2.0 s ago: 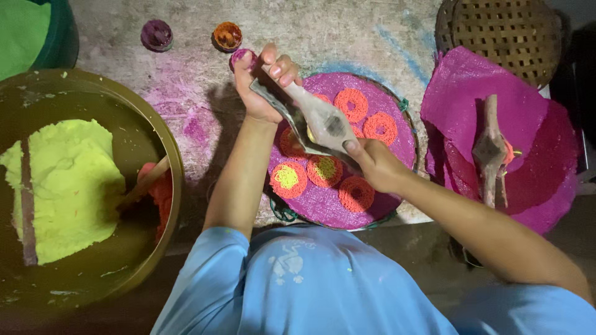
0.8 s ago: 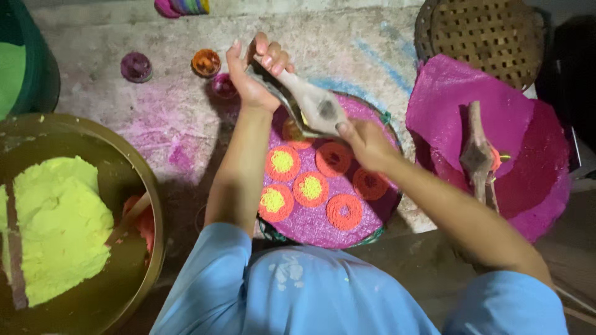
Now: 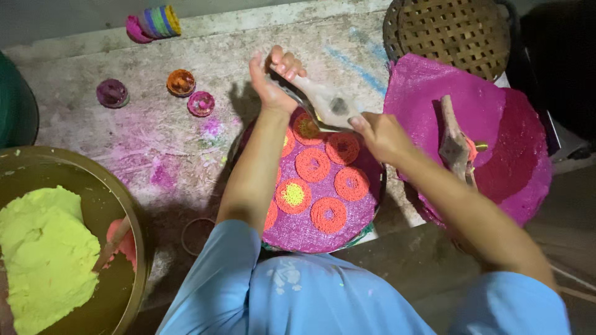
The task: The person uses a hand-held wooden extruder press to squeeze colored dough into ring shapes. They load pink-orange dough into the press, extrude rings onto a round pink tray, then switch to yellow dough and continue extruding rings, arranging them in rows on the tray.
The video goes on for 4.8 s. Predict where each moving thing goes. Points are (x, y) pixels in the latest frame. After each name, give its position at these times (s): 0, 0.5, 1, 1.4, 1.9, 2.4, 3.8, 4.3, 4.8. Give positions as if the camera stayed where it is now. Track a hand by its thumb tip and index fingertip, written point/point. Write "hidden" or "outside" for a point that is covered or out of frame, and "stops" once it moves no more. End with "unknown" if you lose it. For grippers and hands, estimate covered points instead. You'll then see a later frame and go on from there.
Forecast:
wooden extruder press with yellow dough: (330, 107) (335, 140) (322, 145) (355, 191) (349, 184) (368, 155) (319, 262) outside (125, 233)
flat brown scraper stick: (5, 302) (5, 302) (5, 302) (5, 302) (5, 302) (5, 302) (5, 302) (5, 302) (81, 274)
left hand: (255, 43)/(273, 60) (264, 81)/(277, 92) (253, 79)/(269, 92) (296, 126)/(304, 138) (291, 116)/(300, 130) (314, 85)/(321, 100) (324, 277)/(341, 252) outside/(153, 327) (132, 268)/(151, 250)
right hand: (350, 117)/(356, 125) (360, 153)/(368, 166) (346, 157)/(346, 161) (382, 208)/(378, 204) (369, 199)/(369, 200) (388, 173)/(396, 162) (360, 286)/(353, 230) outside (130, 189)/(87, 200)

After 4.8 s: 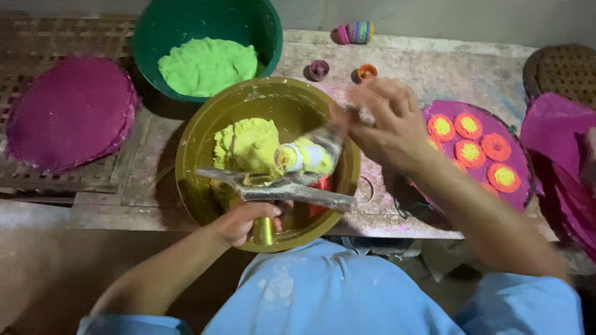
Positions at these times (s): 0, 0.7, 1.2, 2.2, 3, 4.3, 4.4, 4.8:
wooden extruder press with yellow dough: (275, 181) (192, 128) (207, 113) (254, 149) (246, 112) (244, 146) (242, 150) (226, 127)
flat brown scraper stick: (263, 191) (287, 200) hidden hidden (275, 139) (338, 144) (320, 158) (228, 122)
left hand: (274, 210)/(285, 203) (210, 145)/(209, 141) (227, 133)/(221, 123) (258, 162)/(257, 145) (259, 128)/(248, 92) (246, 144)/(245, 113) (255, 155)/(253, 119) (226, 133)/(210, 106)
right hand: (351, 125)/(341, 118) (262, 175)/(251, 154) (266, 178)/(259, 163) (320, 171)/(310, 155) (296, 160)/(289, 138) (291, 166)/(286, 153) (283, 176)/(276, 160) (266, 155)/(246, 123)

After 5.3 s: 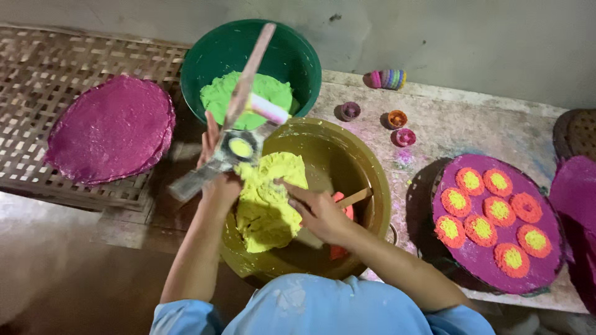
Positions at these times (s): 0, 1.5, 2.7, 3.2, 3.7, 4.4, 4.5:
wooden extruder press with yellow dough: (237, 141) (502, 231) (525, 262) (543, 244) (524, 236) (521, 181) (513, 183)
round tray with pink liner and dough rings: (498, 223) (483, 215) (476, 209) (476, 209) (476, 209) (427, 211) (428, 211)
flat brown scraper stick: (282, 188) (463, 221) stops
left hand: (246, 150)/(231, 127) (424, 236)/(413, 195) (476, 169)/(515, 172) (492, 172)/(507, 176) (485, 164)/(500, 174) (361, 202)/(357, 187) (365, 206)/(360, 190)
right hand: (293, 206)/(282, 185) (543, 300)/(480, 252) (568, 302)/(502, 289) (576, 277)/(528, 291) (535, 270)/(515, 287) (505, 200)/(532, 196) (500, 199)/(533, 194)

